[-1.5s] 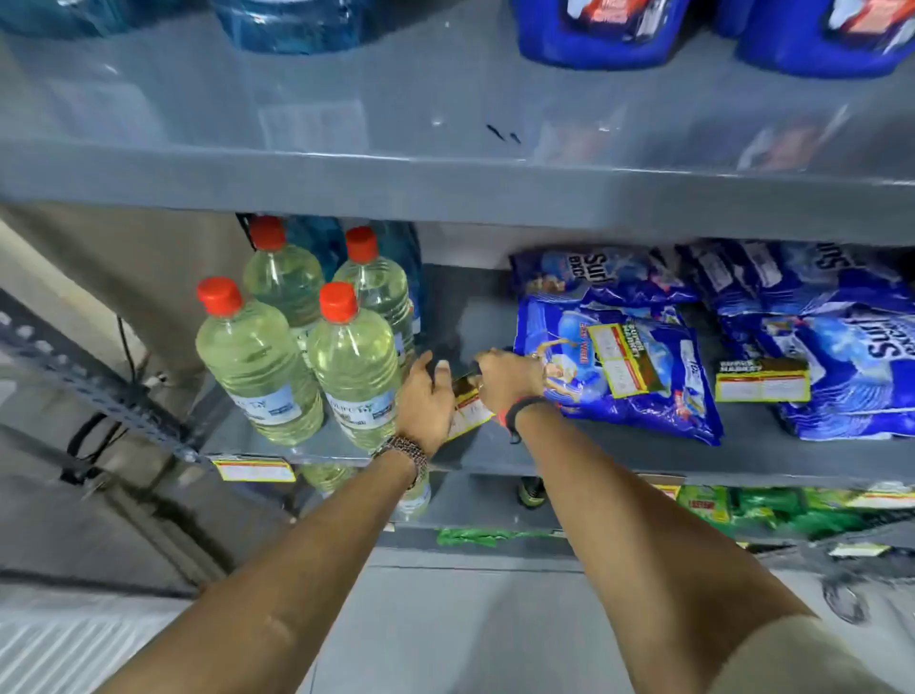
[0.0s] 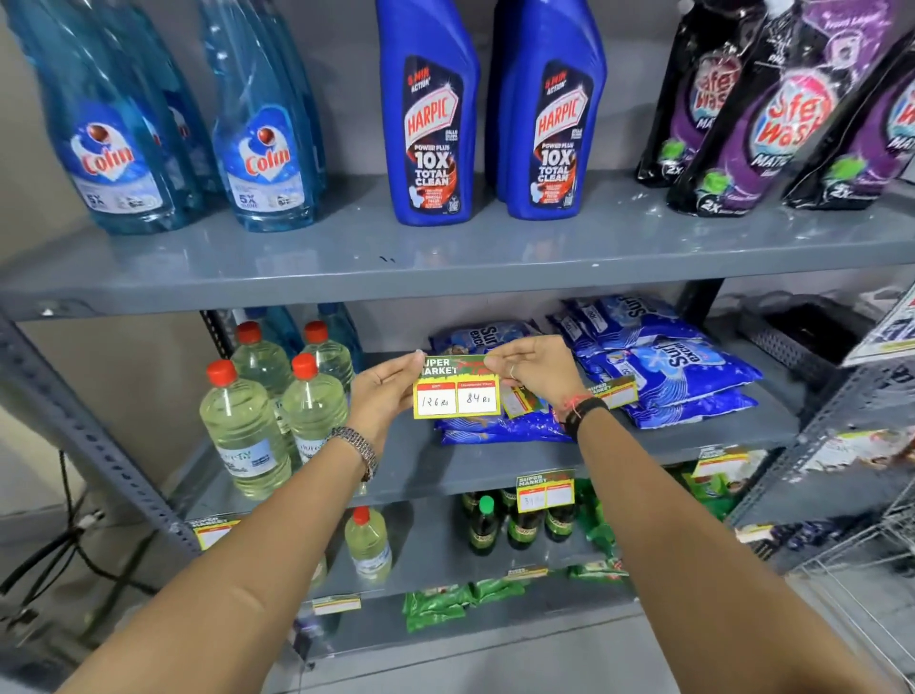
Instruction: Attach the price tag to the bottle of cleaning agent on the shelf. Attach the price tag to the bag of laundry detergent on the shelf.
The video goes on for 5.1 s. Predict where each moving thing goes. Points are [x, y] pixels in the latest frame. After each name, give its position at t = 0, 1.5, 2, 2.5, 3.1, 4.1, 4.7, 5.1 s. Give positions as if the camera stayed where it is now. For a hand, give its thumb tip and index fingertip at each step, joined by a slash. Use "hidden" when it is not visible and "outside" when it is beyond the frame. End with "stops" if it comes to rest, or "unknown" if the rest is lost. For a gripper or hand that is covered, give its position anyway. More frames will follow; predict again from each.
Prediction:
yellow and green price tag: [456, 386] [208, 325] [212, 332] [208, 323] [217, 322] [158, 331] stops
left hand: [426, 359]/[427, 357] [123, 285]/[108, 295] [118, 298]/[114, 298] [113, 273]/[108, 289] [130, 287]/[141, 263] [516, 437]/[509, 423] [488, 427]/[487, 415] [474, 381]/[470, 376]
right hand: [489, 364]/[491, 360] [213, 289]/[214, 293] [215, 294]/[211, 302] [212, 285]/[212, 291] [223, 284]/[208, 254] [576, 421]/[572, 420] [528, 398]/[535, 412] [546, 381]/[544, 378]

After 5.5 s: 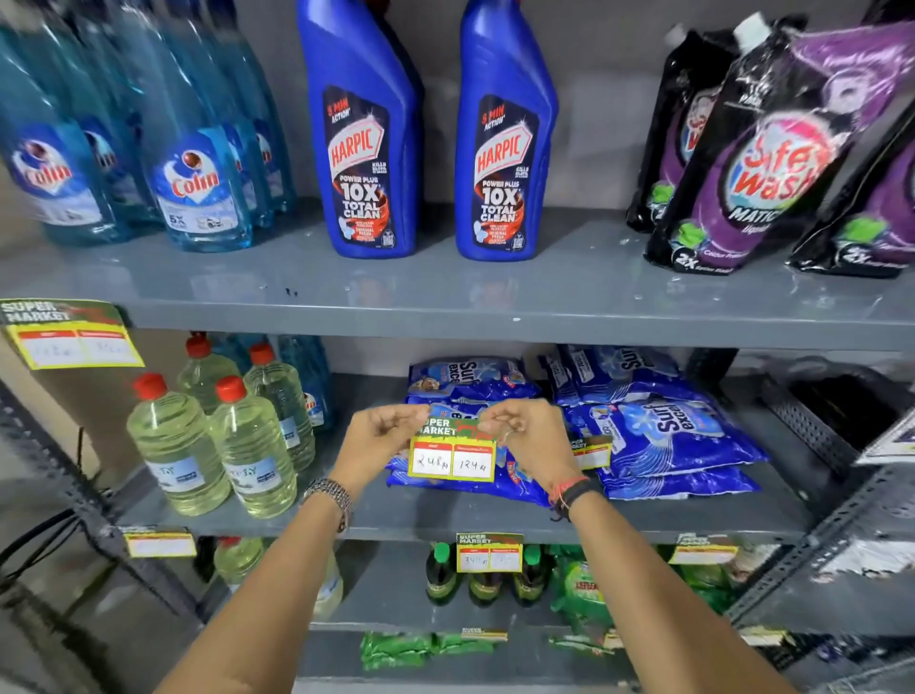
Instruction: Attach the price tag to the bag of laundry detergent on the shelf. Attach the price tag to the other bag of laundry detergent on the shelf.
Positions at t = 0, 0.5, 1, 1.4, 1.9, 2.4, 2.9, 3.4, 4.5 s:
yellow and green price tag: [453, 449] [426, 387] [421, 349] [423, 345] [410, 343] [421, 341] stops
left hand: [424, 420]/[429, 412] [386, 357]/[381, 347] [388, 318]/[381, 314] [384, 315]/[381, 312] [405, 309]/[407, 285] [381, 312]/[397, 284] [455, 389]/[480, 367] [588, 454]/[602, 440] [581, 441]/[569, 438]
right hand: [485, 428]/[482, 421] [459, 360]/[458, 355] [455, 320]/[454, 317] [464, 315]/[454, 319] [411, 304]/[437, 282] [464, 322]/[445, 285] [532, 342]/[495, 300] [680, 452]/[667, 440] [646, 440]/[654, 450]

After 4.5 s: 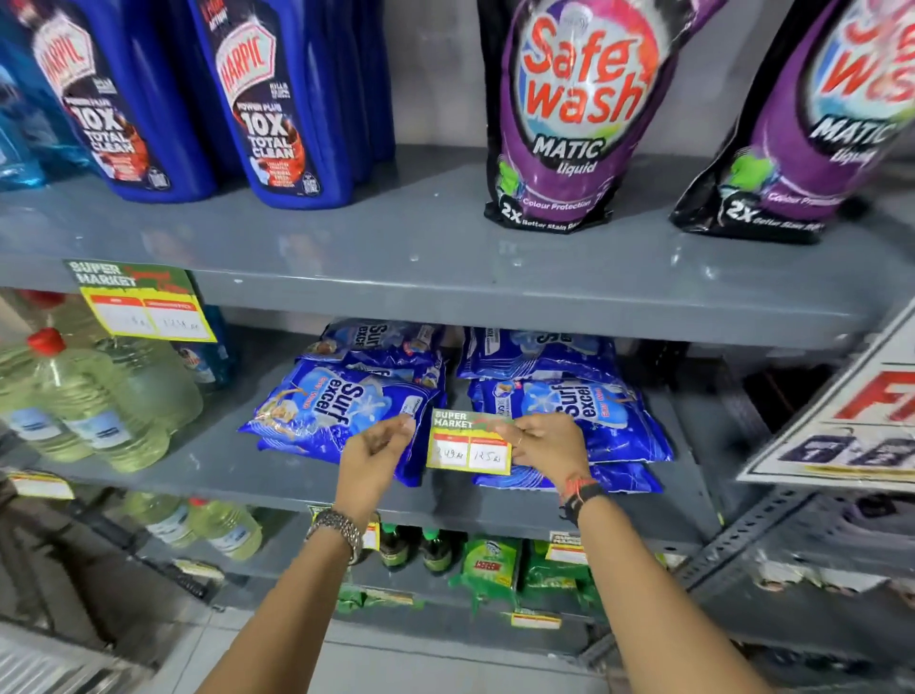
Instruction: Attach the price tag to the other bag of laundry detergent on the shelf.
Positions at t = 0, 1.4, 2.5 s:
yellow and green price tag: [470, 442] [675, 346] [659, 343]
left hand: [413, 424]/[412, 418] [642, 313]/[636, 304] [636, 303]/[644, 265]
right hand: [496, 428]/[500, 440] [734, 323]/[741, 328] [713, 308]/[708, 267]

